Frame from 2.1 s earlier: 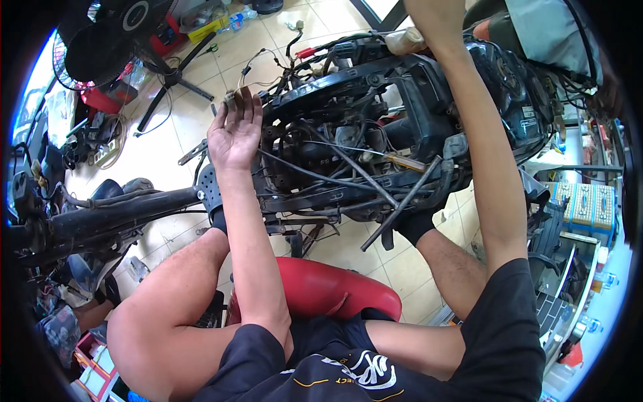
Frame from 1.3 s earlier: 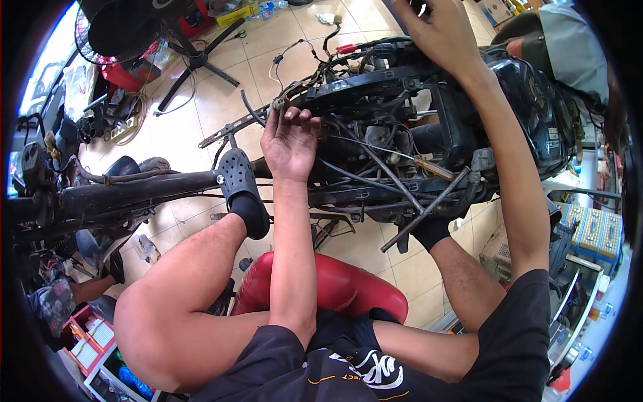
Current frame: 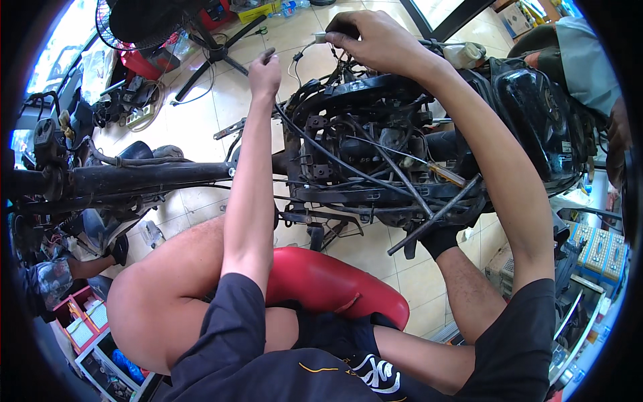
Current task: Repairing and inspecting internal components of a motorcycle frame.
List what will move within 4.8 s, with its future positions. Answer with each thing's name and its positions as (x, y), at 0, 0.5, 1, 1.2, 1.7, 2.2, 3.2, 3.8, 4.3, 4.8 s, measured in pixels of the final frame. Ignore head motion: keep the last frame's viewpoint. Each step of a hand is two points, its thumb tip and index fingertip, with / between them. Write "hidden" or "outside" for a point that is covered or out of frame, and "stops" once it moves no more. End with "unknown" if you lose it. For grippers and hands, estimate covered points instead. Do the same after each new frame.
white wire connector with thin looped wires: (320, 38) (323, 38) (316, 49) (313, 50) (320, 51) (310, 60) (315, 67) (314, 65) (308, 65) (309, 64)
small black wire plug: (269, 52) (284, 40) (277, 58) (285, 61) (297, 62) (298, 66) (305, 73) (305, 70) (301, 67) (301, 65)
left hand: (274, 52)/(274, 52) (277, 45)/(287, 46) (266, 66)/(276, 60) (273, 67)/(282, 64) (287, 68)/(293, 68) (288, 70)/(296, 71) (299, 77)/(301, 76) (298, 73)/(301, 74) (301, 72)/(301, 68) (305, 72)/(304, 67)
right hand: (326, 37)/(335, 29) (338, 36)/(347, 37) (319, 43)/(331, 38) (313, 44)/(323, 47) (324, 52)/(328, 50) (319, 53)/(322, 52) (324, 61)/(327, 60) (317, 64)/(323, 55) (318, 59)/(321, 55) (316, 57)/(319, 55)

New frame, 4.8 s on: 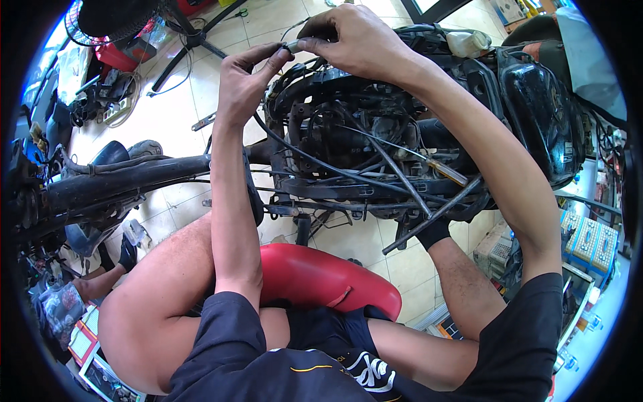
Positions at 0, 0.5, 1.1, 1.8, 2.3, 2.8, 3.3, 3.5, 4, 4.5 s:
white wire connector with thin looped wires: (294, 46) (297, 43) (295, 45) (300, 47) (294, 39) (264, 40) (274, 20) stops
small black wire plug: (284, 48) (286, 48) (285, 49) (292, 50) (286, 44) (252, 48) (264, 27) stops
off-white connector on black sleeved cable: hidden hidden hidden hidden hidden hidden hidden hidden outside (326, 27)
left hand: (290, 55)/(289, 50) (278, 49)/(281, 43) (283, 59)/(281, 53) (294, 61)/(291, 53) (288, 54)/(285, 48) (262, 56)/(252, 47) (324, 81)/(309, 71) (326, 73)/(314, 61) (323, 61)/(317, 52) (321, 60)/(319, 54)
right hand: (302, 39)/(306, 36) (307, 35)/(311, 34) (308, 37)/(311, 34) (308, 41)/(313, 33) (308, 30)/(313, 29) outside outside outside/(351, 0) (316, 7)/(315, 2) (336, 30)/(324, 17)

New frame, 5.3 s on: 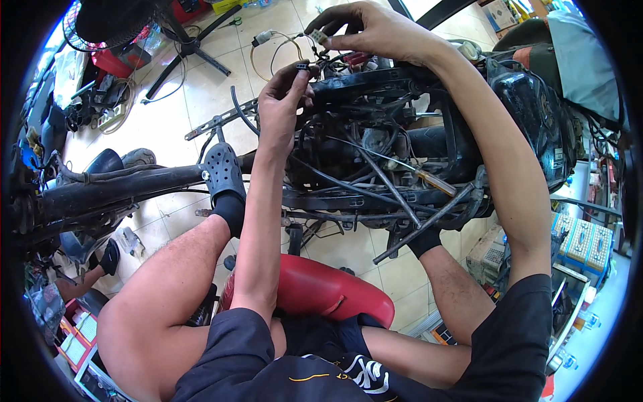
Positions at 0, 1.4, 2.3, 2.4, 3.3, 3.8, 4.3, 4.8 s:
off-white connector on black sleeved cable: (320, 37) (329, 17) (326, 7) (326, 7) (320, 13) (321, 11) (314, 14) (308, 33)
black square harness plug: (302, 66) hidden hidden hidden hidden hidden (311, 81) (305, 65)
left hand: (304, 71)/(307, 63) (273, 94)/(273, 85) (263, 96)/(268, 87) (260, 97)/(266, 88) (265, 113)/(263, 101) (262, 98)/(259, 86) (308, 88)/(310, 77) (307, 68)/(312, 65)
right hand: (324, 40)/(316, 29) (330, 6)/(332, 7) (328, 6)/(332, 5) (329, 5)/(332, 5) (327, 9)/(333, 7) (328, 8)/(334, 7) (319, 12)/(317, 10) (308, 36)/(311, 29)

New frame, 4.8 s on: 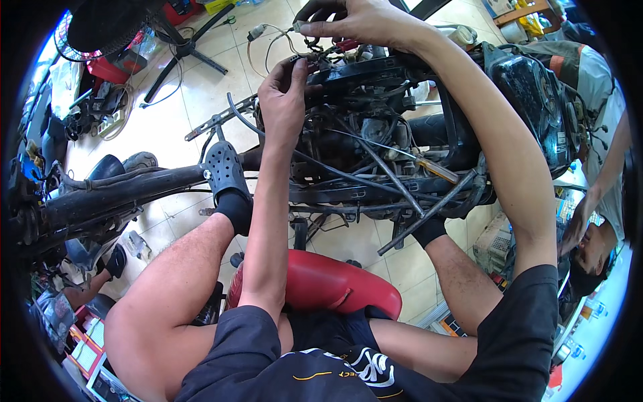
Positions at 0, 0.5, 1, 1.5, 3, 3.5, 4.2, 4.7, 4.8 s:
off-white connector on black sleeved cable: (299, 26) (310, 40) (322, 38) (321, 40) (320, 49) stops
right hand: (299, 30)/(303, 22) (309, 48)/(301, 43) (327, 43)/(315, 42) (331, 43)/(321, 41) (333, 43)/(328, 37) (336, 45)/(335, 44) stops

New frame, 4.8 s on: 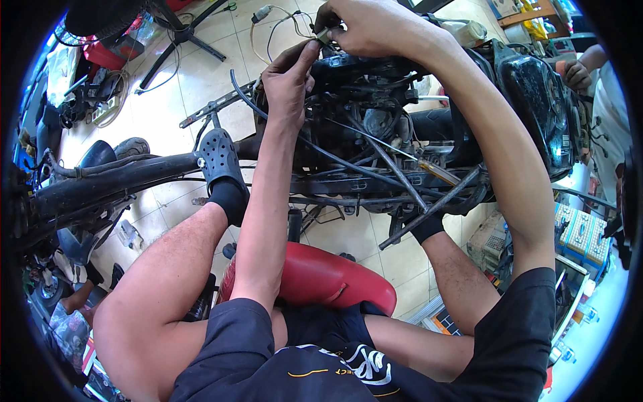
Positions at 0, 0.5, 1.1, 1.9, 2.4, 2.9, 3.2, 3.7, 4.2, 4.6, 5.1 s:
off-white connector on black sleeved cable: (325, 35) (322, 34) (316, 7) (315, 2) (313, 3) outside hidden hidden hidden hidden hidden
black square harness plug: (318, 41) (315, 41) (300, 47) (306, 48) (305, 34) stops
long screwdriver with amber handle: (419, 161) (419, 161) (419, 161) (419, 161) (419, 161) (419, 161) (419, 161) (419, 161) (419, 161) (419, 161) (409, 137)
left hand: (313, 46)/(313, 41) (307, 45)/(311, 41) (290, 46)/(298, 44) (318, 62)/(306, 50) (313, 50)/(311, 51) (311, 54)/(304, 34) (256, 55)/(253, 40) (241, 78)/(234, 77) (245, 86)/(240, 82) (246, 83)/(240, 83) (294, 55)/(292, 44)
right hand: (344, 29)/(344, 30) (339, 26)/(332, 24) (320, 5)/(322, 2) (329, 1)/outside (326, 1)/outside outside outside outside outside (357, 86)/(377, 70) (428, 144)/(428, 134)

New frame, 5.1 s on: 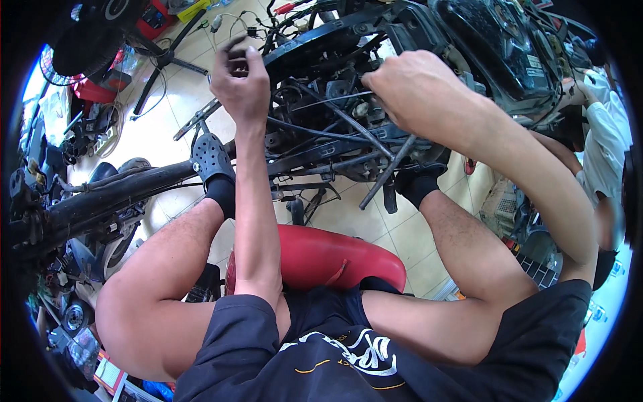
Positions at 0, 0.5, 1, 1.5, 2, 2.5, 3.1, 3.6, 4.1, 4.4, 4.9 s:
long screwdriver with amber handle: (362, 93) (411, 67) (405, 64) (400, 64) (402, 64) (402, 62) (403, 60) (402, 60) (403, 60) (403, 61) (417, 65)
left hand: (249, 51)/(246, 42) (311, 81)/(309, 73) stops
right hand: (385, 98)/(384, 88) (431, 73)/(426, 65) (426, 71)/(421, 62) (413, 64)/(413, 55) (413, 64)/(415, 53) (413, 61)/(414, 50) (413, 58)/(416, 47) (413, 58)/(416, 47) (412, 57)/(417, 47) (414, 58)/(415, 48) (427, 64)/(429, 50)

